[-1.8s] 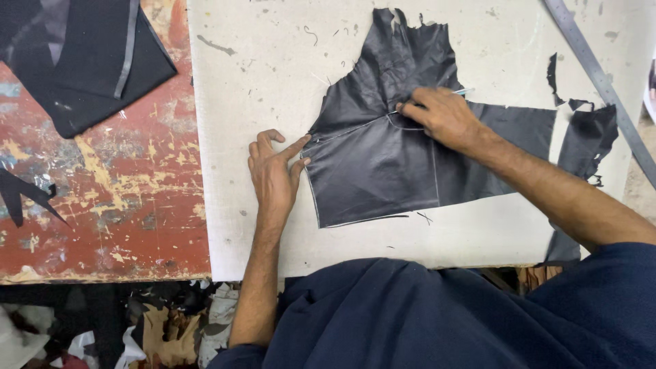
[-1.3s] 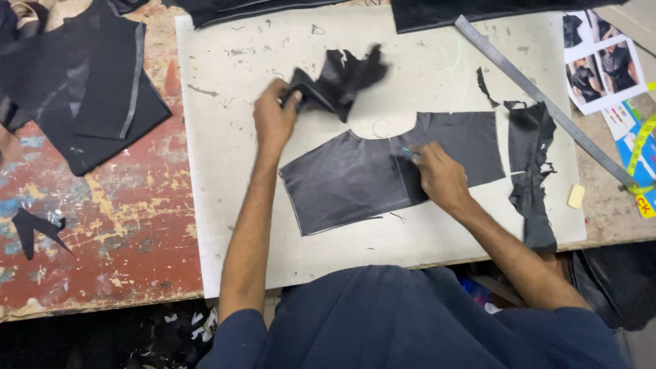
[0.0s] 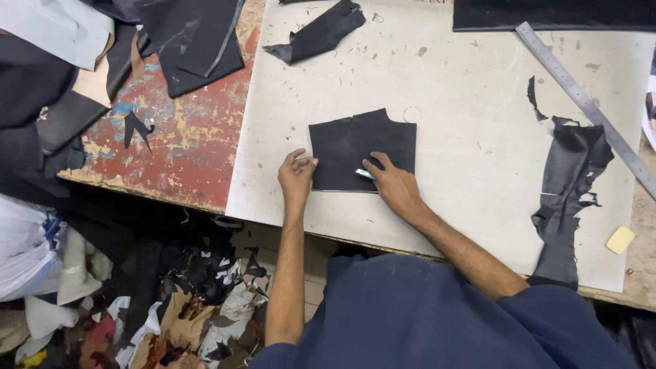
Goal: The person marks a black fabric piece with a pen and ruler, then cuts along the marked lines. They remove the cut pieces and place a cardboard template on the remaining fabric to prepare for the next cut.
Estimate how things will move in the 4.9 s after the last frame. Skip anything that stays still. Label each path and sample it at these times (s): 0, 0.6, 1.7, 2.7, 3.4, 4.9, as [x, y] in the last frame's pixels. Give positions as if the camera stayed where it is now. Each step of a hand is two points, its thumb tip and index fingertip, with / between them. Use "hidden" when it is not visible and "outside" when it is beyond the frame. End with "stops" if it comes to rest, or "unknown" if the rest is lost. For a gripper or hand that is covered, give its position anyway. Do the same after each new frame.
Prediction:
black leather panel with neckline cut: [362, 152] [360, 154] outside [566, 203] [569, 230] [524, 169]
teal craft knife: [366, 174] [474, 178] [494, 178] stops
left hand: [314, 161]/[305, 151] [319, 168]/[307, 146] outside [588, 91]/[608, 73] outside [352, 181]/[347, 175]
right hand: [379, 181]/[366, 161] [466, 181]/[473, 168] [647, 256]/outside [586, 247]/[593, 227] [598, 266]/[599, 244] [541, 186]/[534, 159]

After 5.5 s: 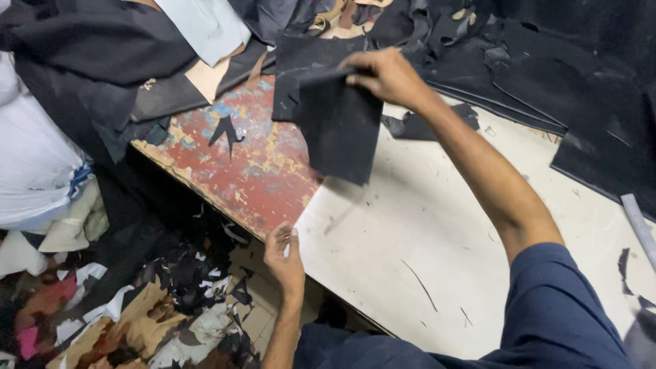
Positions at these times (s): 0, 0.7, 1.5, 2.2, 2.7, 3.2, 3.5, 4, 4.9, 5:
black leather panel with neckline cut: [340, 123] [315, 62] hidden hidden hidden hidden hidden hidden hidden hidden
pointed black leather offcut: [422, 125] [435, 157] outside outside outside hidden hidden hidden hidden hidden
long ragged black leather offcut: [644, 338] [644, 338] [644, 338] outside outside hidden hidden hidden hidden hidden
teal craft knife: [561, 332] [561, 332] [561, 332] [561, 332] [561, 332] [548, 325] [538, 319] [579, 329] outside outside
long steel ruler: [642, 231] [642, 231] [642, 231] [642, 231] [642, 231] [642, 231] [642, 231] outside outside outside
left hand: [295, 231]/[289, 223] [301, 102]/[290, 105] [371, 184]/[367, 162] outside outside [533, 329]/[527, 304] [512, 331]/[514, 315] [537, 326]/[543, 306] outside outside
right hand: [351, 79]/[344, 62] [424, 179]/[418, 165] outside outside outside outside outside outside outside outside

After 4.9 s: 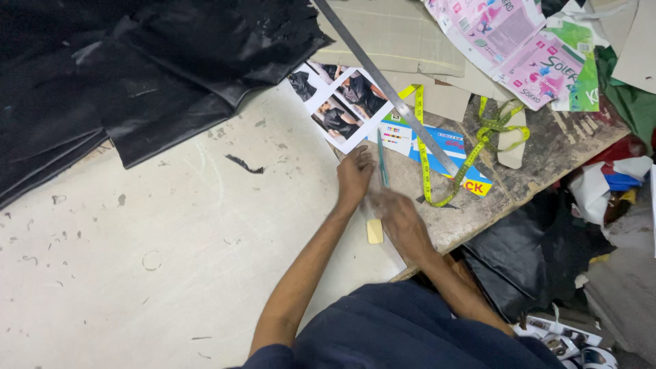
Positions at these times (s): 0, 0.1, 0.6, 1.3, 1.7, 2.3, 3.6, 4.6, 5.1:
yellow tailor's chalk: [374, 232] [373, 228] [388, 177] stops
large black leather hide: [184, 92] [184, 92] [184, 92] [174, 80] [28, 117] [105, 291] [165, 320] outside [162, 315]
left hand: [370, 162]/[364, 147] [351, 163]/[351, 148] [180, 169]/[152, 171] [113, 119]/[106, 125] outside outside outside outside [45, 347]/outside
right hand: [383, 218]/[378, 199] [372, 244]/[366, 226] [373, 202]/[365, 189] [323, 131]/[318, 101] [241, 89]/[222, 50] [213, 241]/[190, 235] outside outside [256, 240]/[241, 223]

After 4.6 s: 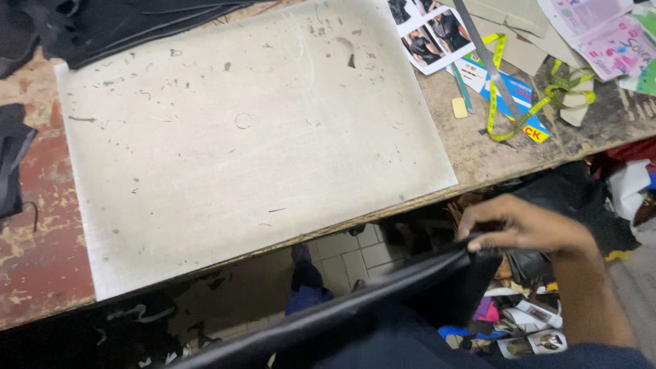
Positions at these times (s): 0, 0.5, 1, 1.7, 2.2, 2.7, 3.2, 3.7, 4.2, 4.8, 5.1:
large black leather hide: [369, 302] [233, 183] [244, 181] [257, 187] [258, 179] [268, 192] [256, 202] [236, 199] [239, 187] [237, 196] [261, 156]
left hand: [157, 342]/[151, 336] [135, 176]/[100, 155] [98, 251]/[85, 268] [103, 290]/[100, 302] [277, 233]/[256, 209] [192, 175]/[168, 149] [167, 170]/[131, 164] [361, 129]/[345, 99] [363, 133]/[341, 98] [354, 128]/[329, 96] [391, 171]/[382, 139]
right hand: [469, 247]/[462, 236] [329, 135]/[322, 115] [390, 177]/[406, 171] [394, 191]/[391, 178] [322, 239]/[317, 213] [299, 155]/[294, 124] [376, 98]/[383, 85] [367, 100]/[377, 101] [373, 101]/[379, 103] [380, 100]/[385, 87] [361, 178]/[354, 161]

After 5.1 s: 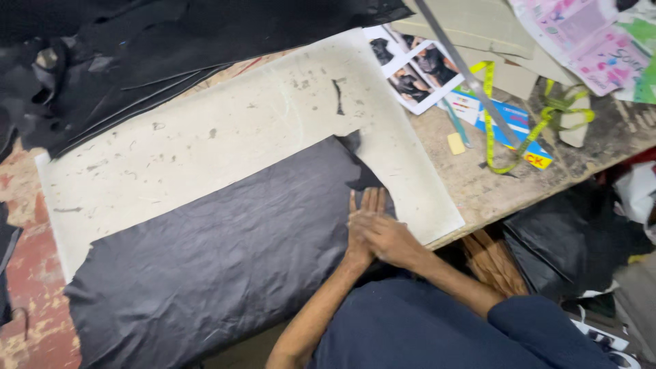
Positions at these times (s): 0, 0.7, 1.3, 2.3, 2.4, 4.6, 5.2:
cardboard template with green printed side: [477, 29] [477, 29] [477, 29] [477, 29] [477, 29] outside [475, 142]
left hand: [393, 215]/[380, 184] [391, 190]/[364, 167] [422, 176]/[424, 164] [394, 33]/[390, 0] [384, 28]/[384, 5] [423, 177]/[404, 147] [423, 177]/[436, 175]
right hand: [363, 229]/[354, 212] [497, 130]/[505, 96] [461, 39]/[460, 19] outside outside outside [551, 43]/[528, 40]

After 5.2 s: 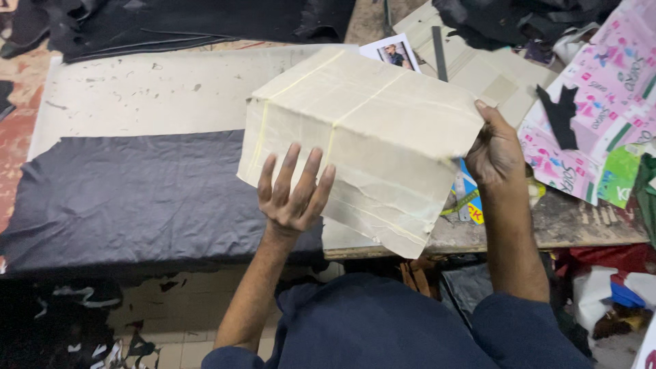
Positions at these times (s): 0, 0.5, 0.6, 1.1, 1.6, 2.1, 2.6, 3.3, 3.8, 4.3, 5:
cardboard template with green printed side: [359, 144] [196, 92] [145, 110] [225, 203] [225, 196] [224, 193] [224, 193] [188, 191] [181, 186] [192, 191] [234, 123]
left hand: [326, 170]/[328, 167] [31, 88]/[38, 90] outside [119, 201]/[123, 202] [133, 193]/[136, 193] [131, 194]/[107, 176] [134, 195]/[116, 178] [130, 193]/[110, 175] [229, 145]/[229, 132] [226, 146]/[231, 139] [149, 115]/[140, 78]
right hand: [486, 98]/[472, 91] [348, 187]/[319, 180] [348, 183]/[318, 173] [326, 221]/[336, 212] [329, 212]/[340, 203] [331, 210]/[343, 205] [329, 210]/[341, 207] [225, 226]/[225, 215] [223, 234]/[222, 227] [254, 242]/[253, 217] [398, 179]/[408, 163]

